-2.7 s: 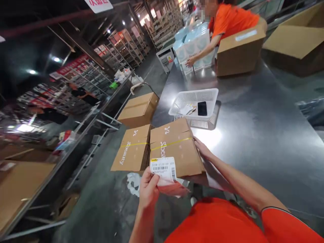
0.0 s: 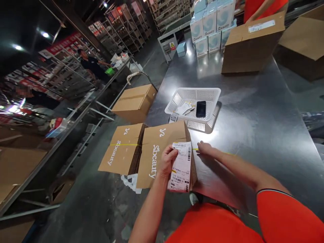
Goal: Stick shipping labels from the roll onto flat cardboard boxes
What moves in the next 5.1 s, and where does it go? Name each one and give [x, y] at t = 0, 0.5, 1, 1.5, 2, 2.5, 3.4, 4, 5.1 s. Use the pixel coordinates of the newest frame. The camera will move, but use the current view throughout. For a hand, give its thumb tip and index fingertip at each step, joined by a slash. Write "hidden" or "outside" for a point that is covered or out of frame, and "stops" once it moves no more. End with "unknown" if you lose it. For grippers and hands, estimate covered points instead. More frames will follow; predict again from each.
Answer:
stack of shipping labels: [180, 167] [183, 170] [186, 179] [164, 218] [154, 210] [147, 215] [176, 212] [160, 207] [169, 200]
flat cardboard box: [161, 152] [161, 152] [161, 152] [161, 152] [161, 152] [161, 152] [228, 176] [205, 196] hidden
flat cardboard box: hidden hidden hidden hidden hidden hidden [144, 168] [144, 168] [228, 157]
white shipping label: hidden hidden hidden hidden hidden [154, 160] [226, 179] [200, 195] hidden
left hand: [178, 150]/[176, 150] [179, 152]/[175, 152] [181, 170]/[178, 167] [159, 219]/[164, 213] [153, 225]/[156, 200] [143, 218]/[150, 216] [172, 218]/[177, 218] [154, 196]/[156, 203] [168, 217]/[180, 211]

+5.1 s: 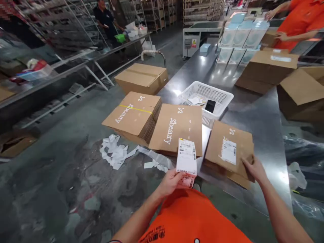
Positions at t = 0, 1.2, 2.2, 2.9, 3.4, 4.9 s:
stack of shipping labels: [186, 162] [173, 156] [188, 167] [137, 144] [187, 168] [180, 148]
flat cardboard box: [230, 148] [226, 154] [226, 154] [226, 154] hidden hidden
flat cardboard box: [178, 128] [178, 128] [222, 144] [187, 123] [222, 158] [222, 158]
flat cardboard box: hidden hidden hidden hidden [178, 121] [206, 129]
white shipping label: [229, 151] [221, 158] [221, 158] [221, 158] hidden hidden
white shipping label: hidden [169, 136] [221, 146] [183, 127] [217, 155] [217, 155]
left hand: [187, 172]/[192, 173] [169, 157]/[167, 160] [186, 169]/[191, 169] [140, 147]/[142, 146] [185, 172]/[185, 177] [179, 156]/[182, 158]
right hand: [239, 154]/[247, 152] [174, 131]/[176, 133] [237, 152]/[242, 149] [206, 127]/[213, 123] [217, 152]/[221, 139] [220, 134]/[229, 130]

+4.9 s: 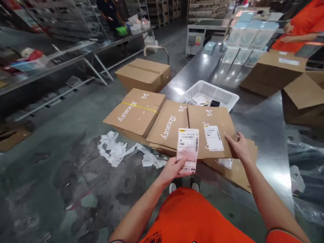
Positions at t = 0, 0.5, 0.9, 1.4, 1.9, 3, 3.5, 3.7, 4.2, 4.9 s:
stack of shipping labels: [187, 151] [199, 175] [176, 155] [154, 142] [178, 157] [178, 169] [157, 145] [181, 158] [188, 165] [158, 165]
flat cardboard box: [212, 132] [234, 157] [234, 157] [234, 157] [234, 157] hidden hidden hidden hidden hidden
flat cardboard box: [170, 125] [170, 125] [170, 125] [170, 125] [195, 133] [229, 158] [229, 158] [229, 158] hidden hidden
flat cardboard box: hidden hidden hidden hidden hidden [182, 130] [182, 130] [201, 141] [230, 162] [230, 162]
white shipping label: [214, 138] [227, 160] [227, 160] [227, 160] [227, 160] hidden hidden hidden hidden hidden
white shipping label: hidden hidden hidden [173, 128] [195, 137] [226, 164] [226, 164] hidden hidden hidden
white shipping label: hidden hidden hidden hidden hidden [179, 132] [176, 136] [201, 144] [222, 169] [222, 169]
left hand: [188, 160]/[189, 162] [198, 182]/[195, 181] [172, 146]/[170, 153] [150, 142]/[153, 141] [174, 162]/[178, 160] [178, 176]/[178, 175] [157, 149]/[160, 148] [173, 165]/[179, 162] [188, 173]/[190, 167] [161, 167]/[162, 165]
right hand: [227, 138]/[236, 134] [206, 158]/[207, 158] [175, 136]/[176, 140] [162, 137]/[163, 127] [217, 140]/[217, 140] [179, 127]/[182, 124] [174, 140]/[175, 131] [214, 140]/[225, 134] [193, 149]/[195, 152] [180, 124]/[182, 115]

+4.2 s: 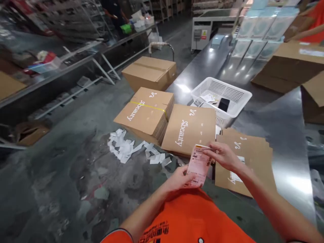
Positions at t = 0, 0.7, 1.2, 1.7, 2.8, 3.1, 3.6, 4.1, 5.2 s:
stack of shipping labels: [198, 166] [167, 164] [187, 156] [200, 167] [201, 165] [202, 164] [193, 165] [163, 145] [193, 168]
flat cardboard box: [191, 128] [191, 128] [207, 136] [245, 160] [245, 160] hidden hidden hidden hidden
flat cardboard box: hidden hidden [173, 128] [173, 128] [198, 132] [242, 161] [244, 160] [244, 160] hidden
white shipping label: hidden [187, 131] [208, 142] [238, 162] [238, 162] hidden hidden hidden hidden
white shipping label: hidden hidden hidden hidden [202, 136] [239, 165] [237, 159] [237, 159] hidden
white shipping label: hidden hidden hidden hidden hidden hidden hidden [188, 132] [238, 160]
left hand: [199, 174]/[199, 168] [170, 167]/[171, 164] [186, 158]/[188, 156] [201, 174]/[200, 168] unknown
right hand: [204, 150]/[205, 153] [188, 122]/[190, 114] [221, 139]/[233, 132] [209, 152]/[210, 147] [208, 137]/[218, 128] [242, 156]/[251, 149] [193, 152]/[194, 155] [181, 138]/[181, 128] [193, 158]/[195, 161]

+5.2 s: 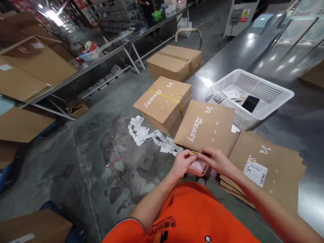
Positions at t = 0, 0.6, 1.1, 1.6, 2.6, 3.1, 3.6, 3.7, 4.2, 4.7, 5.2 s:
stack of shipping labels: [198, 165] [178, 139] [206, 163] [198, 162] [193, 153] [217, 164] [246, 178] [252, 181] [204, 167] [186, 154] [176, 152]
flat cardboard box: [206, 128] [206, 128] [261, 170] [263, 170] [263, 170] hidden hidden hidden hidden hidden hidden
flat cardboard box: hidden hidden [205, 128] [205, 128] [209, 132] [263, 172] [277, 174] [281, 175] stops
white shipping label: hidden [198, 133] [257, 173] [255, 171] [255, 171] hidden hidden hidden hidden hidden hidden
white shipping label: hidden hidden hidden hidden [209, 136] [258, 174] [270, 171] [274, 171] stops
left hand: [197, 159]/[195, 157] [176, 145]/[178, 143] [208, 166]/[210, 170] [200, 157]/[197, 153] [191, 158]/[192, 155] unknown
right hand: [199, 155]/[201, 159] [189, 139]/[190, 129] [270, 170]/[286, 167] [202, 155]/[205, 161] [224, 140]/[237, 134] [292, 178]/[306, 180] unknown

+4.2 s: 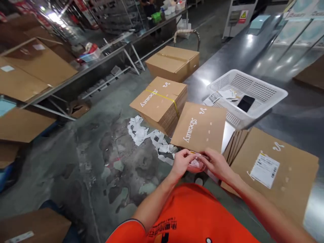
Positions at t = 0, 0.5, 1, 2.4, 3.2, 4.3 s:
stack of shipping labels: [196, 163] [180, 151] [171, 149] [208, 174] [177, 137] [201, 165]
white shipping label: hidden [195, 132] [194, 137] [259, 173] [259, 173] hidden
white shipping label: hidden hidden hidden hidden [193, 128] [268, 165]
left hand: [196, 154]/[193, 158] [176, 159]/[178, 162] [169, 157]/[173, 160] [208, 177]/[206, 163] [173, 145]/[175, 146] [202, 160]/[199, 152]
right hand: [198, 156]/[199, 159] [193, 124]/[195, 117] [191, 129]/[191, 123] [210, 161]/[214, 167] [190, 129]/[192, 121] [205, 154]/[210, 162]

